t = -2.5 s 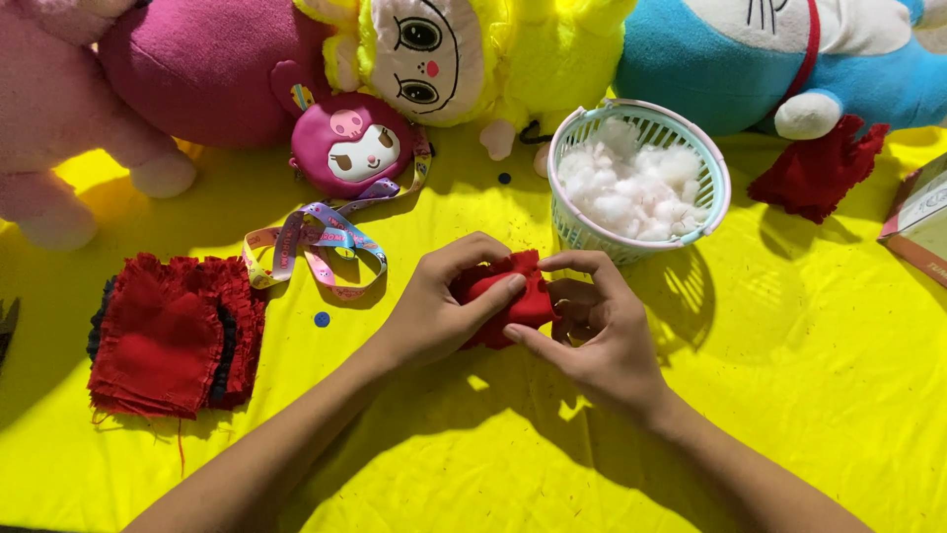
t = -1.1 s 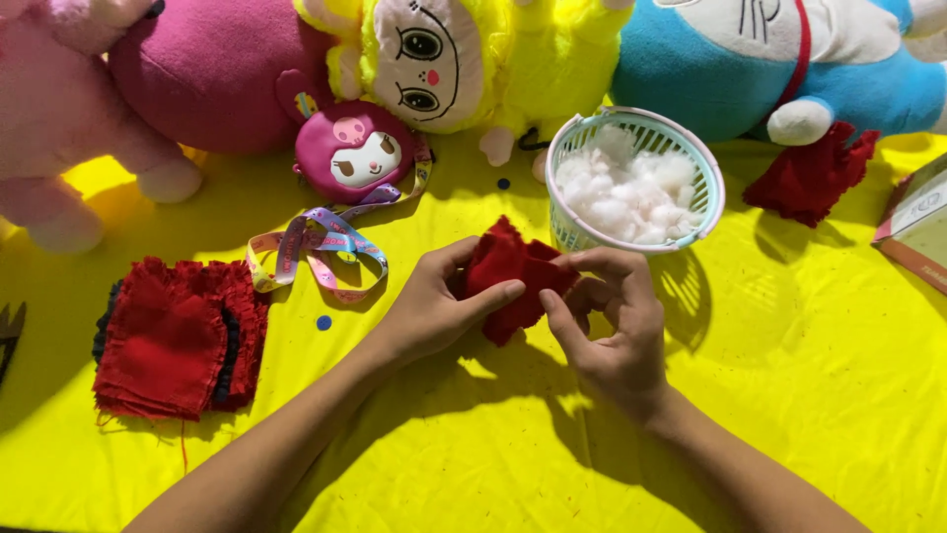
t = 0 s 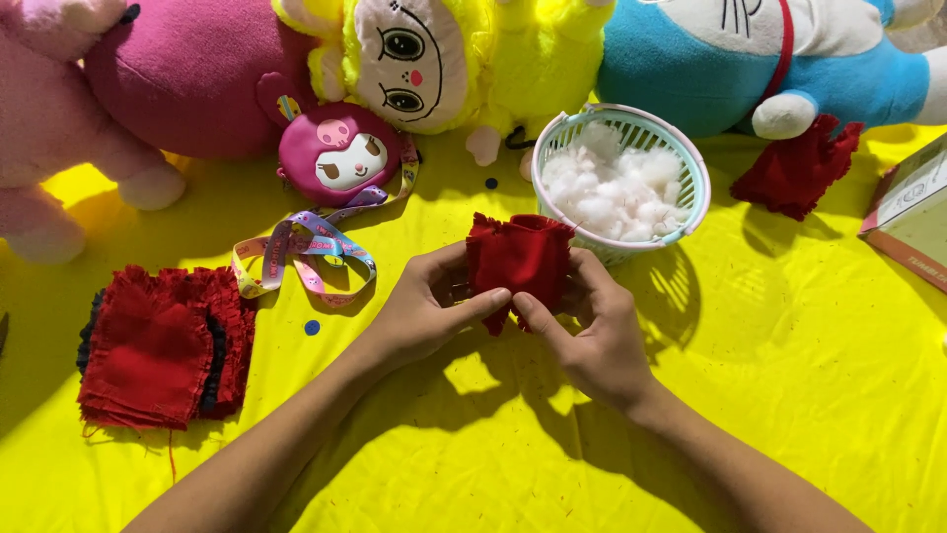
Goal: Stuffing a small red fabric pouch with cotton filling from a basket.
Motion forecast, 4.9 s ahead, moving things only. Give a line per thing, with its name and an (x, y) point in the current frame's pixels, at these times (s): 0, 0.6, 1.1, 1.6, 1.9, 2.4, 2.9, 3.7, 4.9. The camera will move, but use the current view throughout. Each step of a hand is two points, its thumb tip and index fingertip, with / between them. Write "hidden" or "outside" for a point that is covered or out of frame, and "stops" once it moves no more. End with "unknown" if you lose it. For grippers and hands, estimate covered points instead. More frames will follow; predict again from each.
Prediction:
small red fabric pouch: (518, 264) (479, 255) (501, 269) (508, 280) (509, 280) (494, 274) (498, 288) stops
left hand: (510, 302)/(513, 258) (467, 253)/(473, 243) (493, 286)/(501, 263) (499, 296)/(505, 276) (496, 296)/(505, 275) (478, 291)/(487, 265) (505, 325)/(512, 248) (507, 325)/(505, 264) (514, 324)/(504, 261)
right hand: (511, 298)/(527, 254) (563, 277)/(573, 241) (599, 257)/(605, 216) (601, 244)/(584, 225) (622, 249)/(599, 204) (548, 279)/(547, 256) (536, 285)/(531, 284) (540, 295)/(550, 257) (534, 293)/(538, 272)

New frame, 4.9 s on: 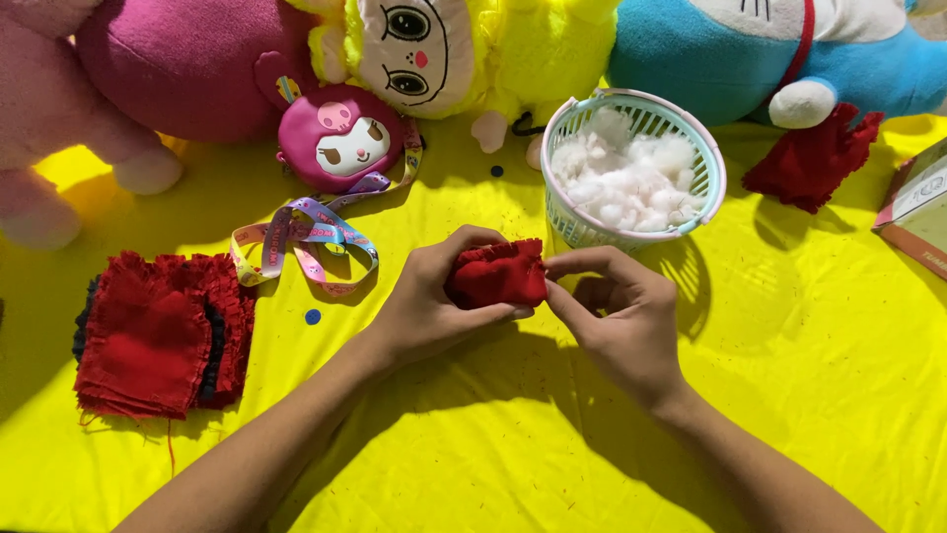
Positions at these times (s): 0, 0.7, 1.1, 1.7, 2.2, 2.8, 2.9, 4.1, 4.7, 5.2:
small red fabric pouch: (499, 275) (507, 278) (505, 279) (502, 317) (511, 311) (507, 331) (508, 326) (519, 268) (493, 244) (491, 241)
left hand: (519, 314)/(509, 250) (491, 265)/(517, 271) (496, 270)/(508, 289) (489, 270)/(478, 314) (492, 259)/(483, 314) (508, 272)/(497, 319) (507, 263)/(494, 313) (501, 278)/(504, 253) (477, 238)/(483, 219) (499, 276)/(494, 238)
right hand: (541, 283)/(545, 261) (532, 289)/(542, 263) (530, 288)/(541, 261) (527, 294)/(519, 282) (506, 314)/(501, 289) (505, 320)/(520, 353) (508, 318)/(513, 346) (513, 307)/(569, 215) (587, 244)/(601, 204) (603, 220)/(615, 216)

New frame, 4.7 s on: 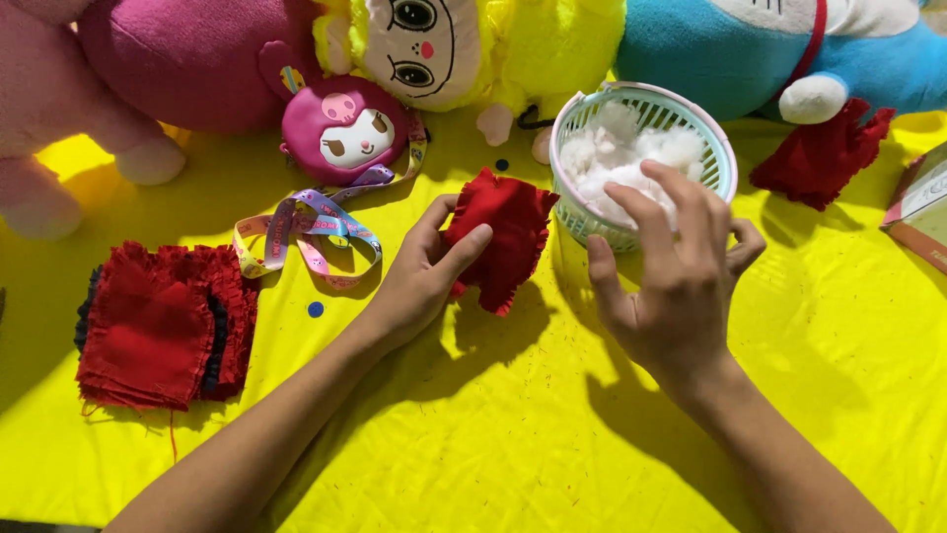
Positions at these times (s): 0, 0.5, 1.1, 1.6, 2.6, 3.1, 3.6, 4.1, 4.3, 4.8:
small red fabric pouch: (499, 237) (497, 234) (517, 260) (523, 266) (509, 265) (503, 278) stops
white cotton tuft: hidden hidden (651, 217) (664, 214) (555, 262) hidden hidden hidden hidden hidden
left hand: (483, 231)/(488, 211) (505, 269)/(500, 230) (506, 290)/(519, 241) (511, 286)/(526, 238) (508, 293)/(524, 245) (516, 289)/(511, 296) (511, 273)/(502, 290) (516, 268)/(503, 282) (517, 265)/(502, 279) (511, 251)/(497, 278)
right hand: (595, 237)/(610, 196) (611, 212)/(623, 208) (628, 219)/(629, 207) (630, 210)/(656, 186) (558, 272)/(569, 264) (548, 286)/(530, 268) (545, 300)/(538, 251) (536, 307)/(532, 253) (527, 310)/(529, 244) (534, 299)/(559, 286)

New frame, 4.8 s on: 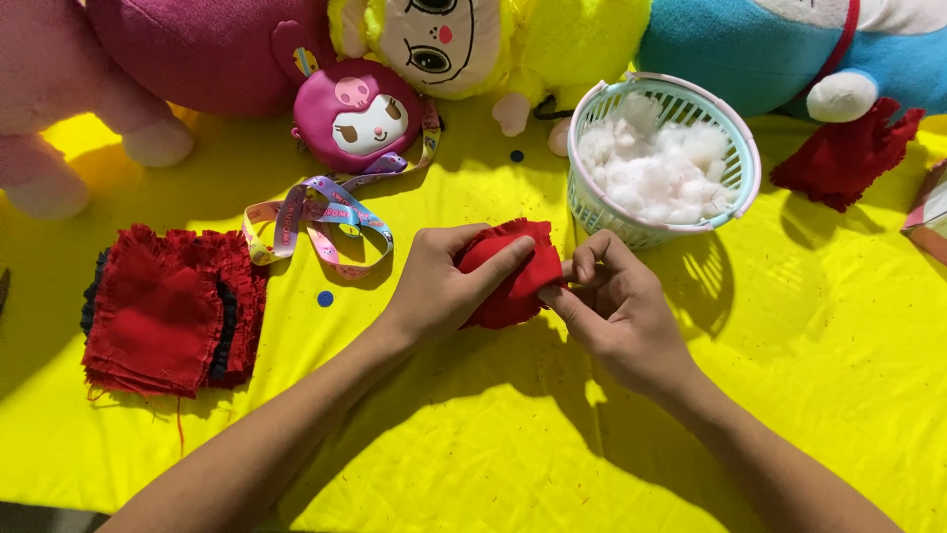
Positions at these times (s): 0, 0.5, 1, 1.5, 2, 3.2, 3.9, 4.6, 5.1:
small red fabric pouch: (512, 274) (514, 271) (513, 284) (522, 257) (544, 268) (544, 249) (544, 227) (544, 205) (545, 204)
left hand: (527, 246)/(511, 273) (522, 245)/(506, 272) (534, 253)/(514, 285) (536, 267)/(518, 241) (542, 292)/(534, 223) (525, 258)/(527, 252) (534, 261)/(523, 288) (525, 255)/(533, 262) (524, 264)/(534, 262)
right hand: (548, 295)/(574, 283) (522, 307)/(559, 265) (536, 304)/(536, 274) (547, 292)/(594, 244) (541, 298)/(573, 236) (544, 278)/(540, 258) (540, 287)/(544, 226) (561, 278)/(568, 211) (562, 280)/(569, 212)

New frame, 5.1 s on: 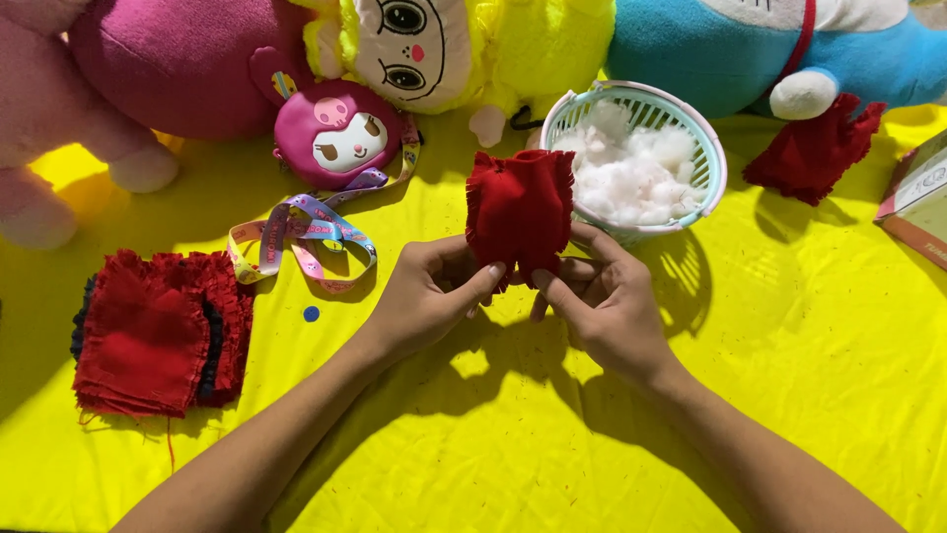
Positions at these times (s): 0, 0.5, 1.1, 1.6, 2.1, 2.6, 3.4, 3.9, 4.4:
small red fabric pouch: (519, 212) (518, 223) (524, 238) (518, 250) (523, 251) (523, 270) (507, 267) (516, 251) (519, 257)
left hand: (501, 271)/(512, 268) (504, 271)/(509, 276) (510, 274)/(507, 287) (503, 267)/(501, 272) (515, 283)/(511, 256) (507, 280)/(512, 235) (460, 252)/(496, 187) (479, 237)/(492, 224) (485, 242)/(500, 228)
right hand: (540, 284)/(543, 218) (533, 274)/(523, 256) (533, 266)/(519, 241) (522, 276)/(516, 236) (515, 288)/(529, 238) (512, 294)/(523, 234) (509, 301)/(516, 242) (604, 225)/(619, 187) (624, 213)/(617, 187)

